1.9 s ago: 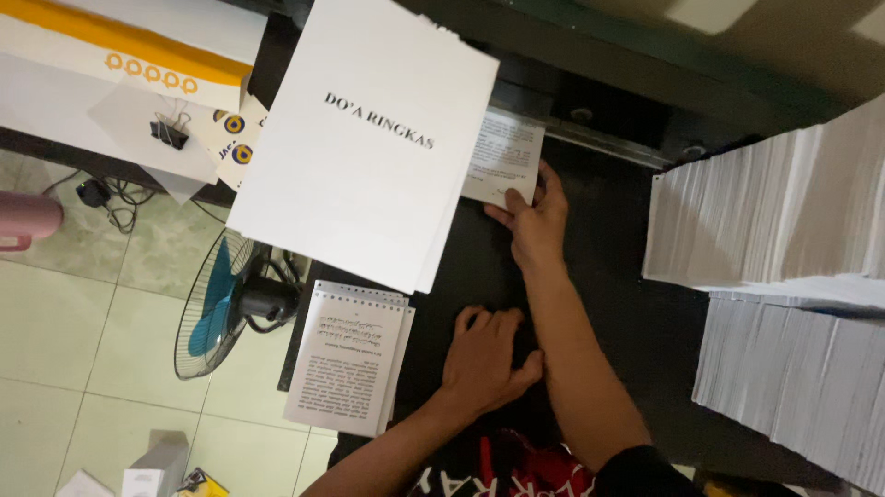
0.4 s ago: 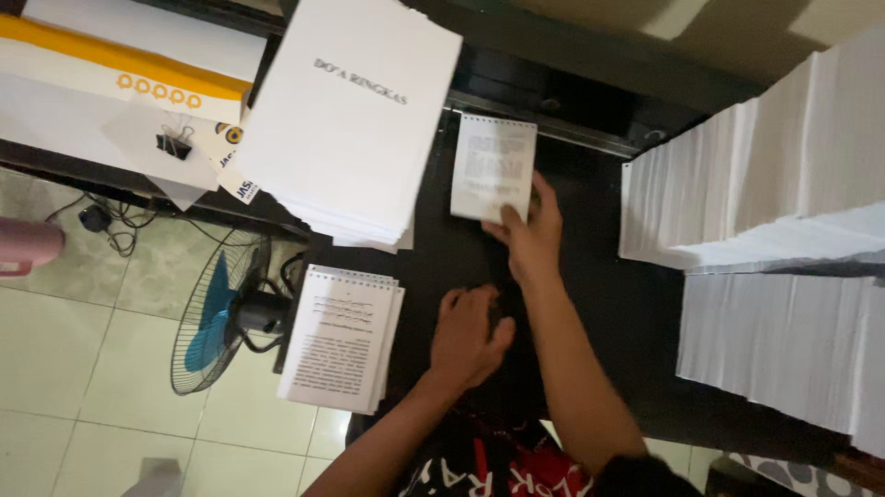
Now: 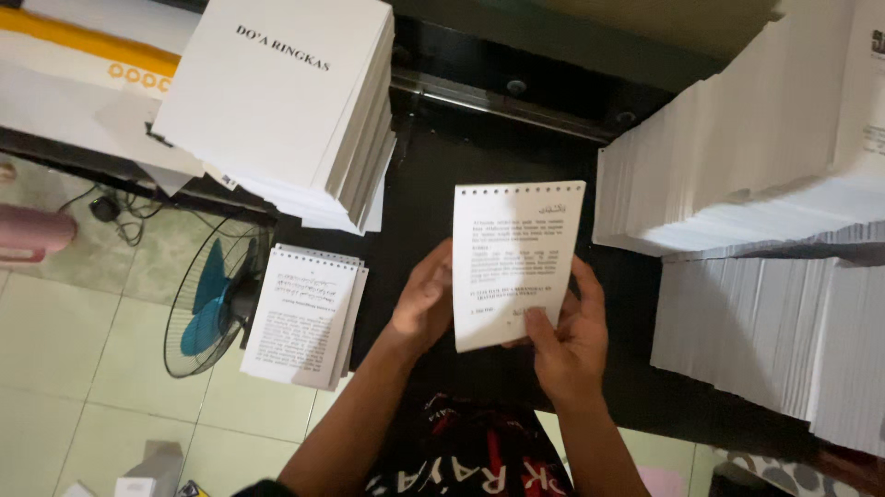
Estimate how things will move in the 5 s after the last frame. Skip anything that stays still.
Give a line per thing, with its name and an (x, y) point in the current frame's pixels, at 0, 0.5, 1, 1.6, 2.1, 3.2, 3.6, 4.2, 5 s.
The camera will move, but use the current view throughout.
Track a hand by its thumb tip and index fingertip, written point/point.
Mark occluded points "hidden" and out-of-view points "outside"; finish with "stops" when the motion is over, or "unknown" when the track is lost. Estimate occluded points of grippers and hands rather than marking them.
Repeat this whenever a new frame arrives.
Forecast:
bundle of printed text pages: (514, 265) (430, 326) (294, 309) (300, 326) stops
page bundle titled DO'A RINGKAS: (274, 83) (274, 83) (274, 83) (274, 83) (282, 59) (529, 257) (517, 271) (519, 280) (518, 308)
left hand: (443, 296)/(481, 249) (389, 426)/(437, 350) (344, 351)/(278, 342) (105, 216)/(96, 186) (200, 75)/(173, 98) (501, 296)/(507, 261) (512, 292)/(508, 275) (515, 293)/(506, 285) (516, 317)/(519, 315)
right hand: (534, 321)/(577, 268) (476, 375)/(488, 311) (462, 307)/(463, 285) (453, 288)/(449, 256) (319, 243)/(324, 172) (527, 297)/(538, 257) (518, 297)/(526, 281) (522, 295)/(527, 287) (590, 295)/(590, 287)

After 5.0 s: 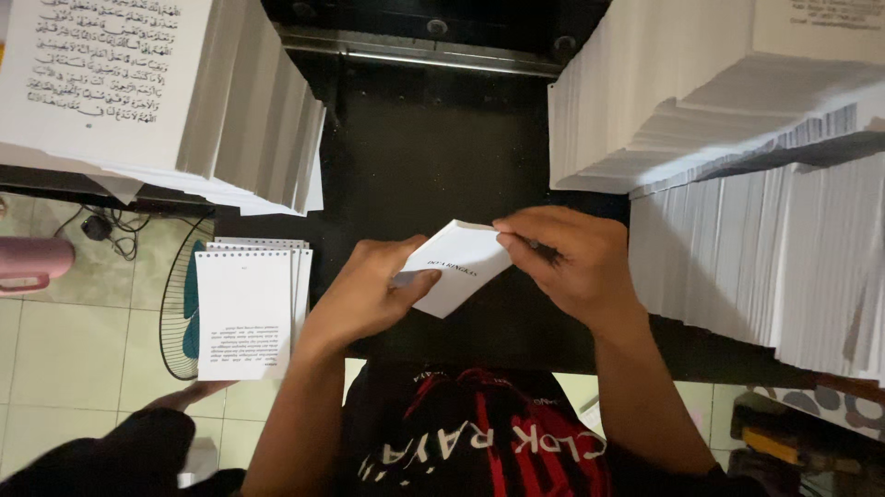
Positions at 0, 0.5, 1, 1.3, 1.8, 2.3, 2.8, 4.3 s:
page bundle titled DO'A RINGKAS: (454, 266) (452, 278) (456, 269) (457, 276) (460, 281) (457, 268) (447, 282) (463, 248)
left hand: (437, 275)/(441, 273) (425, 288)/(438, 280) (431, 280)/(441, 279) (434, 283)/(444, 281) (442, 284)/(452, 283) (434, 279)/(434, 277) (420, 294)/(433, 284) (453, 264)/(444, 257)
right hand: (504, 242)/(502, 233) (503, 261)/(507, 259) (512, 256)/(510, 251) (504, 272)/(509, 271) (497, 286)/(509, 290) (547, 229)/(558, 207) (500, 271)/(491, 270) (473, 267)/(480, 249)

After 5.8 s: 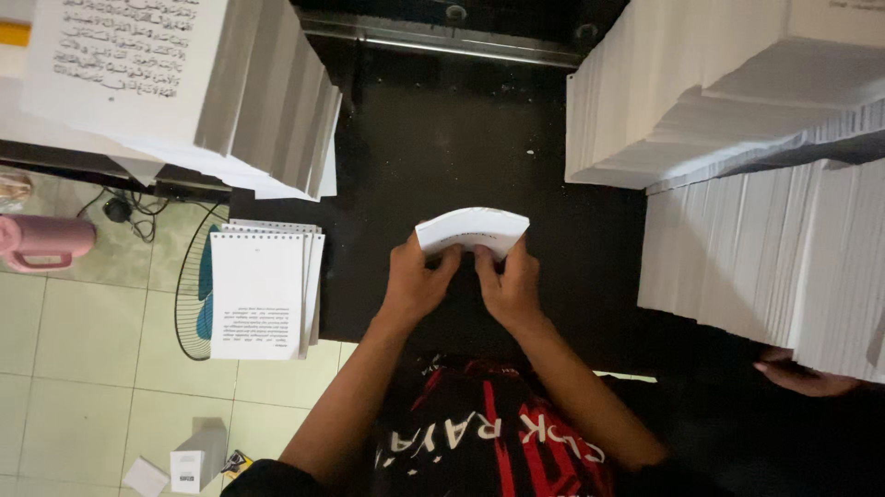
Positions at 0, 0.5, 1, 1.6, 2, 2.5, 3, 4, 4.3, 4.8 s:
page bundle titled DO'A RINGKAS: (472, 232) (441, 203) (422, 128) (383, 74) (382, 72) (386, 73) (384, 72) (441, 252) (349, 324) (249, 281)
left hand: (454, 253)/(450, 241) (437, 248)/(440, 230) (401, 239)/(384, 224) (434, 267)/(417, 243) (436, 273)/(419, 243) (435, 262)/(418, 245) (440, 267)/(425, 245) (388, 304)/(457, 243) (316, 412)/(337, 294) (304, 294)/(224, 282)
right hand: (489, 256)/(495, 245) (471, 259)/(497, 208) (441, 177)/(473, 136) (392, 115)/(419, 82) (388, 109)/(421, 78) (391, 108)/(422, 79) (395, 111)/(426, 80) (481, 300)/(508, 232) (412, 338)/(409, 274) (476, 293)/(470, 282)

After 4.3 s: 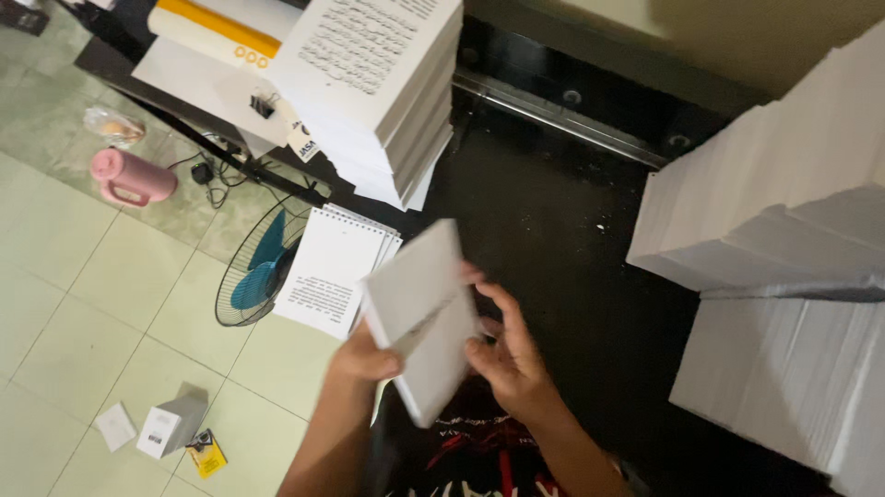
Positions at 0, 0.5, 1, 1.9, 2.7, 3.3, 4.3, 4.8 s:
page bundle titled DO'A RINGKAS: (422, 320) (334, 262) (329, 273) stops
page bundle with Latin and Arabic text: (357, 41) (357, 41) (357, 41) (374, 39) outside (544, 274) (544, 245) (516, 191)
left hand: (397, 375)/(435, 287) (379, 287)/(319, 255) (260, 199)/(253, 179) (310, 30)/(311, 36) (252, 13)/(256, 11) (526, 282)/(532, 272) (528, 270)/(526, 254) (486, 259)/(473, 251)
right hand: (472, 351)/(481, 296) (523, 338)/(520, 327) (518, 320)/(510, 308) (367, 190)/(397, 112) (466, 172)/(518, 99) (545, 292)/(553, 280) (554, 293)/(593, 269) (525, 230)/(554, 208)

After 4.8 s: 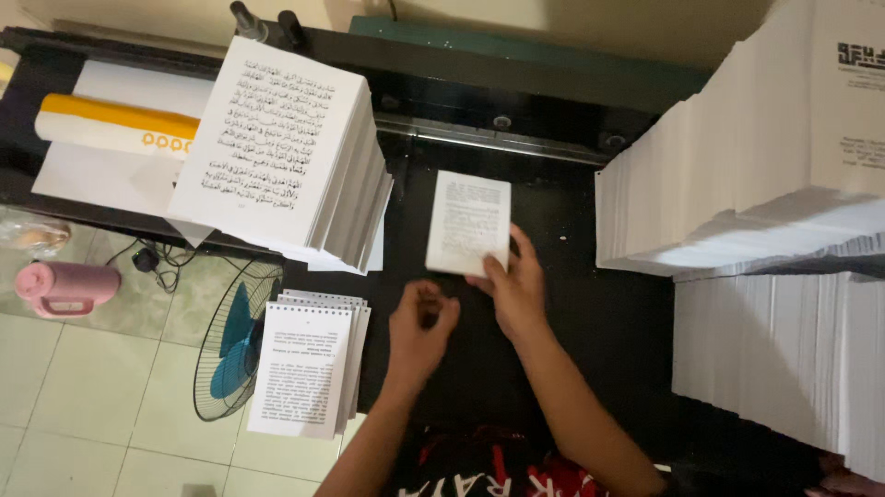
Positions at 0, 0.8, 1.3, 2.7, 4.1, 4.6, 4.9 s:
page bundle with Latin and Arabic text: (469, 224) (440, 169) (444, 172) (470, 303) (298, 369) stops
page bundle with Arabic text: (270, 141) (270, 141) (270, 141) (270, 141) (273, 143) (248, 132) (251, 128)
left hand: (458, 308)/(442, 301) (496, 350)/(468, 330) (499, 350)/(471, 333) (421, 357)/(480, 318) (182, 142)/(210, 153) (173, 168)/(162, 152) (197, 255)/(128, 241)
right hand: (488, 266)/(511, 235) (451, 198)/(471, 172) (454, 204)/(475, 174) (497, 358)/(526, 294) (312, 305)/(316, 220) (316, 291)/(320, 206) (441, 310)/(481, 173)

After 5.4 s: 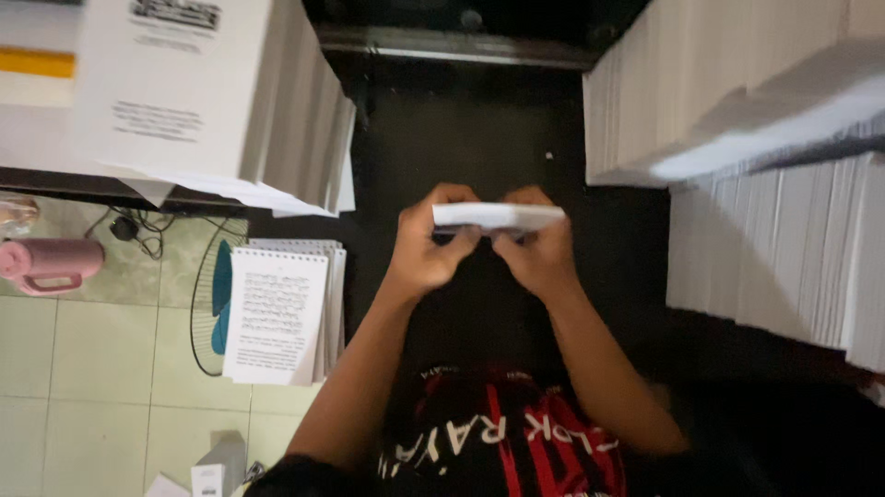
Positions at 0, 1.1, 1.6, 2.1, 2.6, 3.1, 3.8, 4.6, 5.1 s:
page bundle with Arabic text: (498, 218) (493, 221) (450, 176) (419, 120) (415, 96) (415, 98) (416, 97) (485, 203) (365, 295)
left hand: (479, 237)/(477, 213) (483, 239)/(475, 232) (463, 209)/(456, 199) (441, 270)/(423, 257) (464, 280)/(439, 256) (471, 279)/(442, 259) (471, 277)/(444, 260) (384, 286)/(421, 238) (282, 435)/(317, 267)
right hand: (498, 240)/(507, 223) (494, 238)/(500, 232) (486, 234)/(510, 174) (435, 161)/(463, 122) (417, 127)/(442, 92) (416, 129)/(441, 88) (422, 131)/(454, 96) (500, 274)/(545, 199) (405, 342)/(387, 275)

